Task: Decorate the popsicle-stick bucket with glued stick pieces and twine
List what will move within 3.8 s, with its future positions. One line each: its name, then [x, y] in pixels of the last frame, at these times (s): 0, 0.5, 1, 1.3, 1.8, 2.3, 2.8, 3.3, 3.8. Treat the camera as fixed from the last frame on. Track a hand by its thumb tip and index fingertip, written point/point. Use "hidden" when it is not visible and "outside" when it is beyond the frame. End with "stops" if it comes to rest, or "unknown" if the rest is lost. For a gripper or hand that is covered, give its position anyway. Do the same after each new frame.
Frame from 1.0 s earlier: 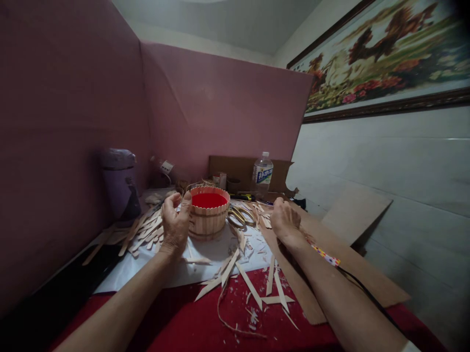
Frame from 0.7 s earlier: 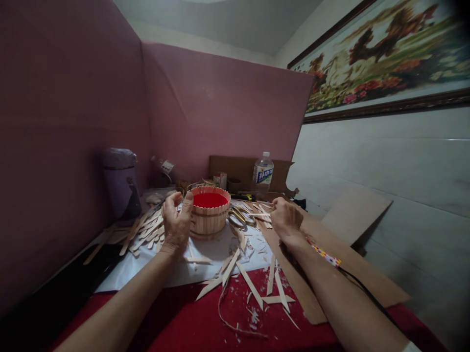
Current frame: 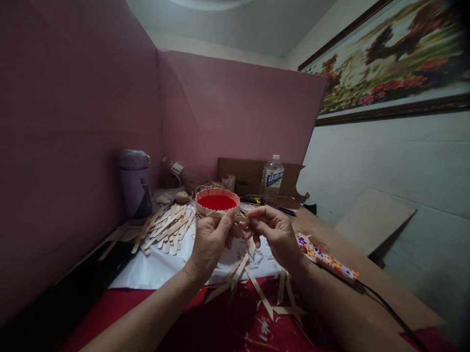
left hand: [236, 210]/[240, 231] [232, 210]/[238, 225] [232, 211]/[239, 227] [235, 213]/[240, 227] [236, 215]/[239, 227] [236, 214]/[239, 226] [241, 221]/[241, 231] stops
right hand: [252, 216]/[251, 216] [246, 223]/[245, 227] [246, 222]/[244, 227] [247, 224]/[250, 233] [246, 226]/[250, 234] [245, 223]/[242, 226] [242, 227]/[245, 230] [245, 229]/[247, 228] [247, 229]/[246, 230]

